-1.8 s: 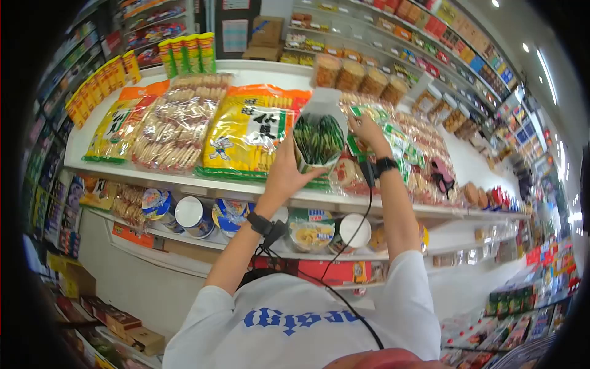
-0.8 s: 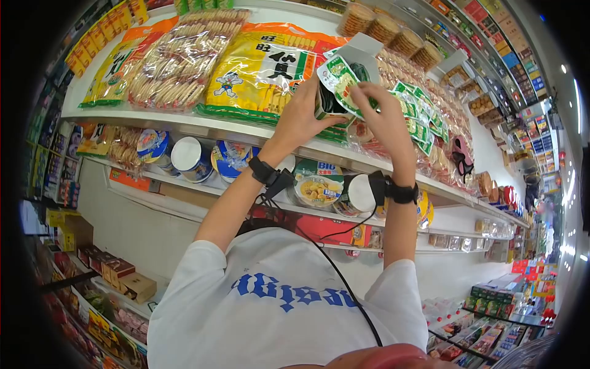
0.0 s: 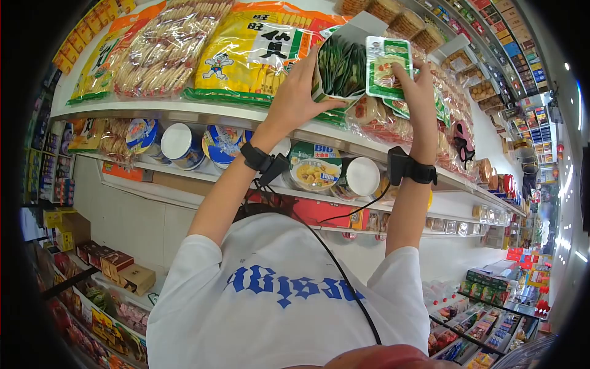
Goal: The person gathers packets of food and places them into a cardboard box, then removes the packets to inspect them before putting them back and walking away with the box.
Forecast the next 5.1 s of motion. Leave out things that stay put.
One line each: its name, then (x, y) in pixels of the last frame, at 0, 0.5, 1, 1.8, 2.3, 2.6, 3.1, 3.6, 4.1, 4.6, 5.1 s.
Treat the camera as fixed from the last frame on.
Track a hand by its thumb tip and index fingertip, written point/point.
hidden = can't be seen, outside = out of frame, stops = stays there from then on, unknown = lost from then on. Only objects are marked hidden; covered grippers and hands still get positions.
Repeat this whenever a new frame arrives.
green snack packet: (388, 67) (378, 79) (366, 60) (375, 81) (360, 70) (348, 56) (342, 59) (340, 67) (341, 67) hidden hidden
left hand: (344, 106)/(316, 46) (345, 107)/(320, 46) (345, 109)/(320, 46) (338, 104)/(335, 85) (340, 105)/(338, 86) (341, 104)/(331, 75) (341, 102)/(328, 71) stops
right hand: (392, 64)/(401, 63) (385, 72)/(390, 66) (381, 55)/(384, 42) (389, 73)/(388, 58) (368, 60)/(372, 46) (344, 53)/(356, 41) (342, 52)/(352, 47) (342, 55)/(350, 50) (344, 53)/(355, 52) (343, 60)/(349, 63) (343, 59)/(352, 55)

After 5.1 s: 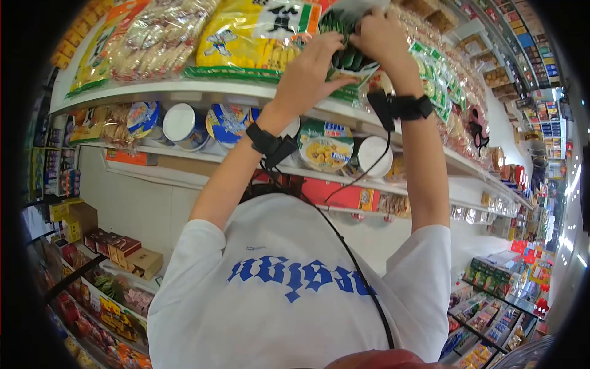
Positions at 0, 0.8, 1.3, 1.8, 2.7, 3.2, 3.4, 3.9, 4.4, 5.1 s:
green snack packet: hidden (426, 69) (409, 58) (369, 48) (444, 62) (412, 43) (397, 35) (374, 28) (367, 38) (368, 45)
left hand: (354, 79)/(341, 44) (358, 83)/(325, 18) (356, 83)/(322, 17) (352, 84)/(339, 26) (356, 83)/(360, 31) (359, 78)/(359, 36) (357, 79)/(361, 52) (357, 78)/(351, 54) stops
right hand: (356, 34)/(366, 31) (370, 38)/(376, 31) (401, 70)/(407, 61) (395, 75)/(385, 60) (438, 52)/(442, 47) (414, 35)/(416, 36) (398, 27)/(405, 24) (371, 31)/(383, 29) (367, 37)/(376, 36) (368, 28)/(377, 26)

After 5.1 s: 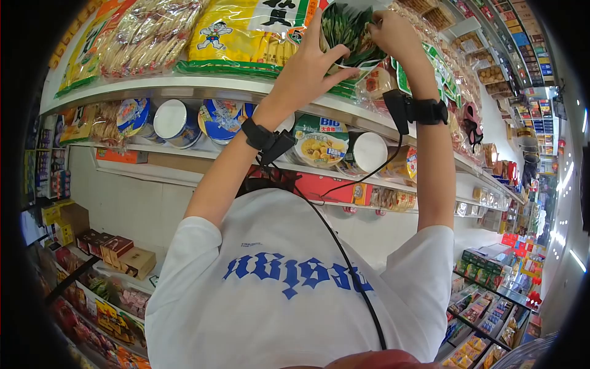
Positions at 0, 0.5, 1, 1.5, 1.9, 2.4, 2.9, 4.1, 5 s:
left hand: (357, 75)/(347, 52) (357, 75)/(348, 53) (356, 75)/(346, 55) (356, 74)/(347, 53) (356, 74)/(348, 52) (355, 75)/(351, 51) (356, 75)/(354, 34) (355, 72)/(358, 37) (357, 75)/(350, 36)
right hand: (368, 24)/(376, 22) (359, 36)/(371, 28) (364, 47)/(372, 37) (357, 46)/(368, 42) (358, 40)/(373, 46) (367, 28)/(376, 35) (367, 30)/(381, 22) (378, 37)/(384, 31) (404, 103)/(409, 85)

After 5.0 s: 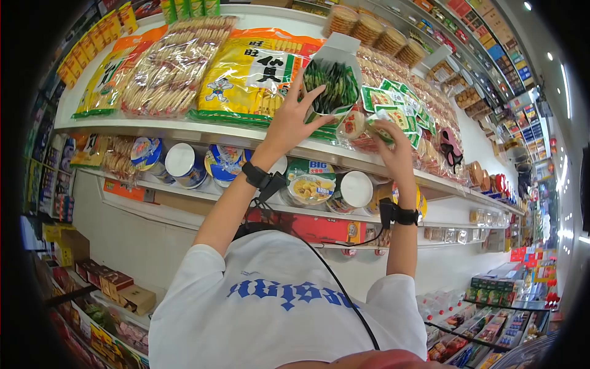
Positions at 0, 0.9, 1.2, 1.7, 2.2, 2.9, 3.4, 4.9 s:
green snack packet: (382, 130) (333, 99) (349, 93) (340, 82) (322, 78) (326, 76) (318, 76) hidden
left hand: (331, 119)/(323, 87) (327, 122)/(320, 91) (331, 119)/(314, 90) (331, 119)/(312, 91) (332, 120)/(297, 69) (332, 120)/(316, 93) (332, 120)/(317, 92) (331, 118)/(310, 86)
right hand: (376, 138)/(379, 122) (336, 105)/(345, 89) (351, 97)/(365, 89) (342, 82)/(350, 71) (318, 74)/(327, 67) (325, 67)/(329, 58) (309, 72)/(322, 77) (317, 72)/(325, 74)

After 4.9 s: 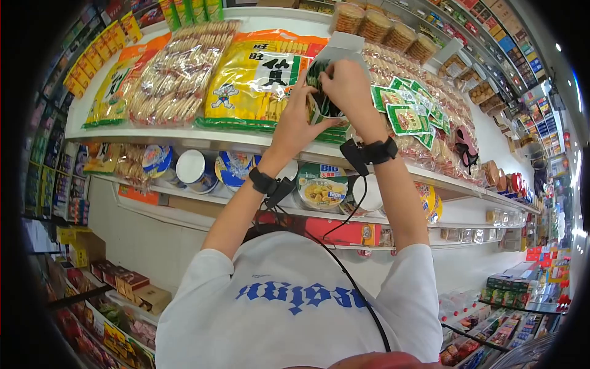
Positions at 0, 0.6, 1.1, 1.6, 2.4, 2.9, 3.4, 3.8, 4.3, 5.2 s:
open green and white cardboard box: (330, 83) (339, 84) (337, 87) (335, 86) (341, 88) (333, 82) (296, 56) (323, 65) (362, 105) (330, 82)
green snack packet: (407, 119) (407, 119) (405, 126) (400, 87) (405, 108) (396, 109) (395, 107) (393, 106) (389, 111) (276, 132)
left hand: (338, 122)/(314, 89) (337, 121)/(327, 82) (339, 122)/(331, 90) (340, 124)/(303, 72) (343, 127)/(314, 76) (315, 89)/(308, 76) (245, 70)/(276, 62) (303, 84)/(286, 62) (344, 142)/(327, 78) (283, 123)/(291, 103)
right hand: (322, 73)/(331, 75) (353, 73)/(356, 63) (402, 132)/(412, 116) (407, 100)/(403, 89) (397, 117)/(409, 100) (388, 119)/(401, 104) (388, 118)/(399, 103) (388, 118)/(403, 104) (385, 122)/(399, 105) (340, 138)/(360, 103)

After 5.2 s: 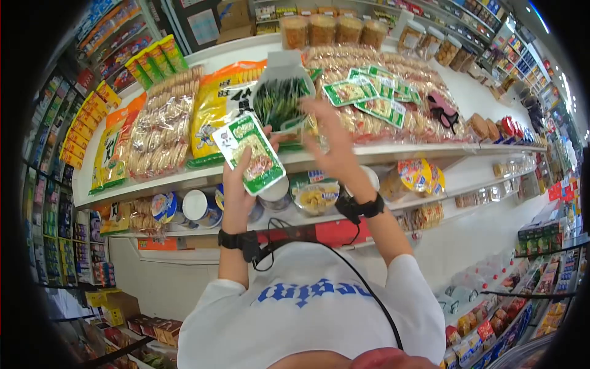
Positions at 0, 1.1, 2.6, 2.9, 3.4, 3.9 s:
green snack packet: (250, 153) (272, 160) (268, 183) (269, 192) (289, 188) (311, 171)
green snack packet: (349, 90) (282, 163) (277, 185) (288, 180) (304, 180) (319, 170)
green snack packet: hidden hidden hidden hidden (365, 82) (350, 121)
left hand: (250, 144)/(255, 126) (280, 151)/(290, 136) (276, 184)/(283, 169) (256, 185)/(279, 181) (283, 180)/(297, 177) (301, 157)/(321, 157)
right hand: (301, 141)/(306, 105) (339, 132)/(352, 101) (358, 187)/(348, 177) (368, 184)/(360, 177) (376, 92)/(379, 72) (373, 129)/(363, 117)

